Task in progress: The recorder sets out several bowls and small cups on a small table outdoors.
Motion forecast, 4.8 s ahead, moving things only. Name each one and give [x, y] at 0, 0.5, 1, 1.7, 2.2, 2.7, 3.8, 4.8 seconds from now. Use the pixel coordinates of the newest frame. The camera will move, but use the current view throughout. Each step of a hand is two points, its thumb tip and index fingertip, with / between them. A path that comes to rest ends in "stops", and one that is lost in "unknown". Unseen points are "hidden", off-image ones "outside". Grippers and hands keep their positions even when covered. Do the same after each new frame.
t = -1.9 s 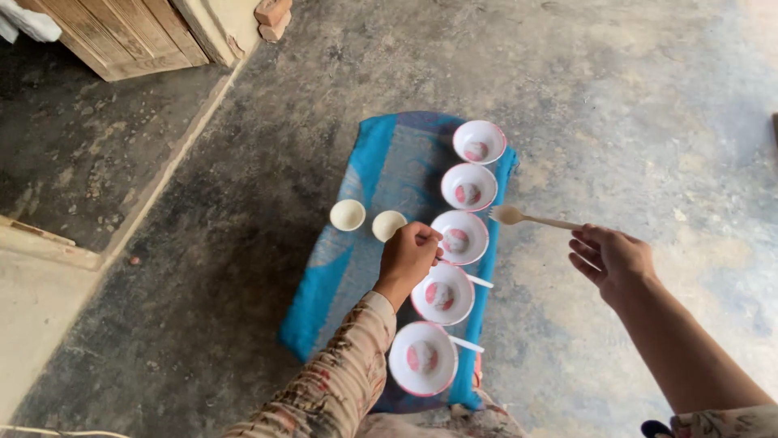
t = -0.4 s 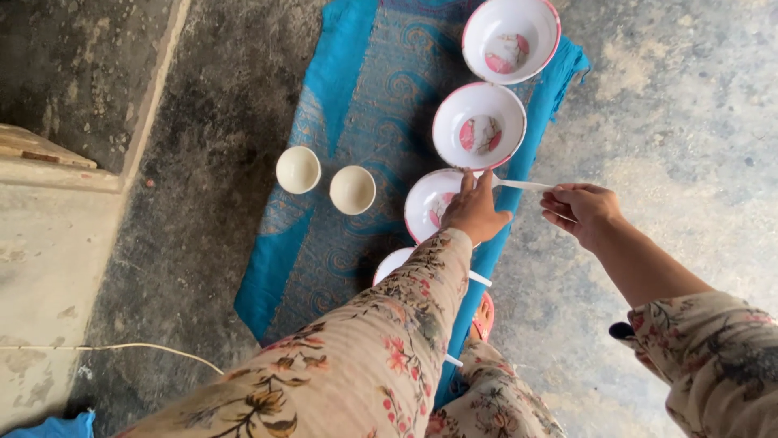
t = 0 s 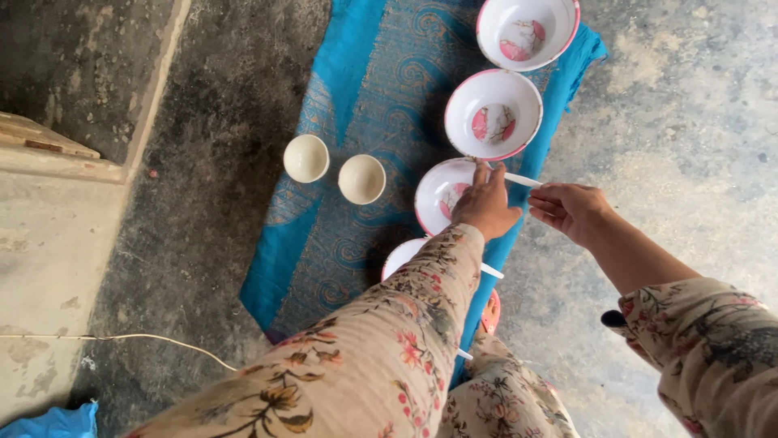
white plastic spoon: [515, 178] [493, 181] [609, 185] [609, 185] [609, 185] [609, 185] hidden hidden
left hand: [517, 212]/[497, 162] [513, 209]/[486, 155] [516, 204]/[483, 173] [576, 396]/[537, 328] [422, 324]/[393, 259] [216, 181]/[224, 138] outside outside
right hand: [543, 186]/[538, 187] [542, 183]/[539, 185] [604, 177]/[596, 184] [671, 345]/[648, 322] [391, 355]/[435, 292] [215, 202]/[252, 133] outside outside

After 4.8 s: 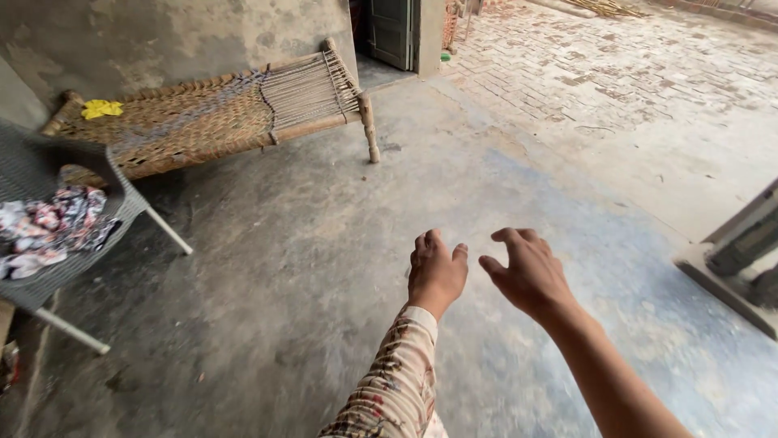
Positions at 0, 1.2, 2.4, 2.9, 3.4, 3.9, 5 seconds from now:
left hand: [463, 246]/[436, 231] [450, 62]/[438, 58] outside outside outside outside outside
right hand: [485, 260]/[501, 236] [457, 59]/[460, 55] outside outside outside outside outside

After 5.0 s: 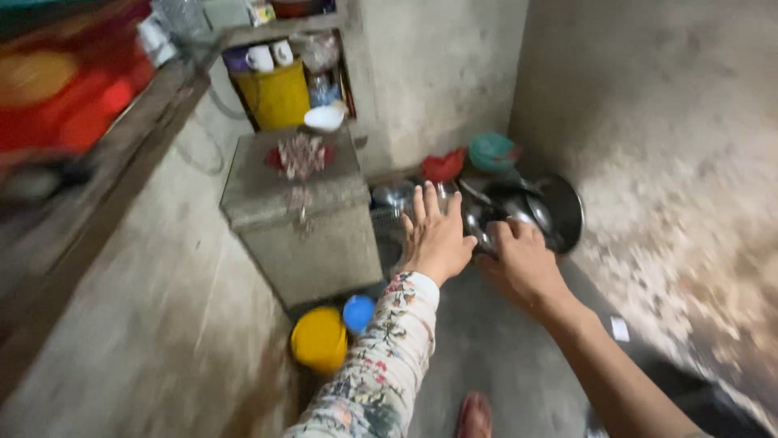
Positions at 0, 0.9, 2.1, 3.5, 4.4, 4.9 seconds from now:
white plastic sporks: hidden hidden hidden [523, 159] outside hidden
left hand: [472, 242]/[454, 192] [267, 69]/[254, 59] [199, 1]/[207, 16] [498, 157]/[495, 182] outside unknown
right hand: [480, 263]/[497, 224] [299, 95]/[305, 84] [255, 52]/[264, 48] [530, 151]/[515, 152] outside unknown

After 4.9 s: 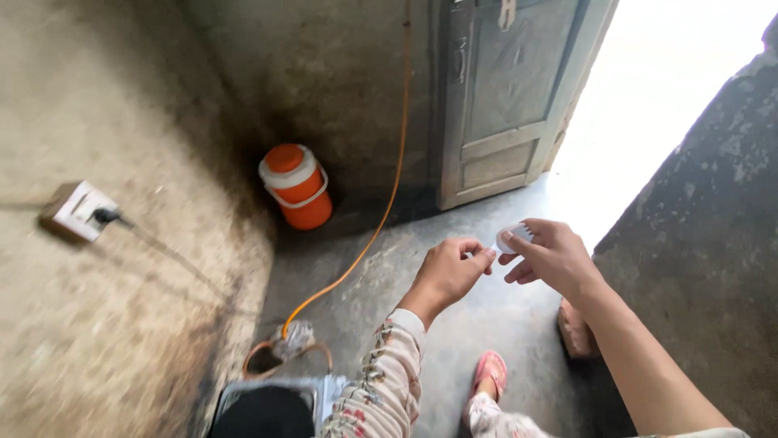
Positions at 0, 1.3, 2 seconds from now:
white plastic sporks: [514, 238] [677, 77] outside
left hand: [492, 252]/[484, 270] [673, 36]/[657, 64] outside
right hand: [502, 235]/[505, 243] [679, 63]/[666, 74] outside

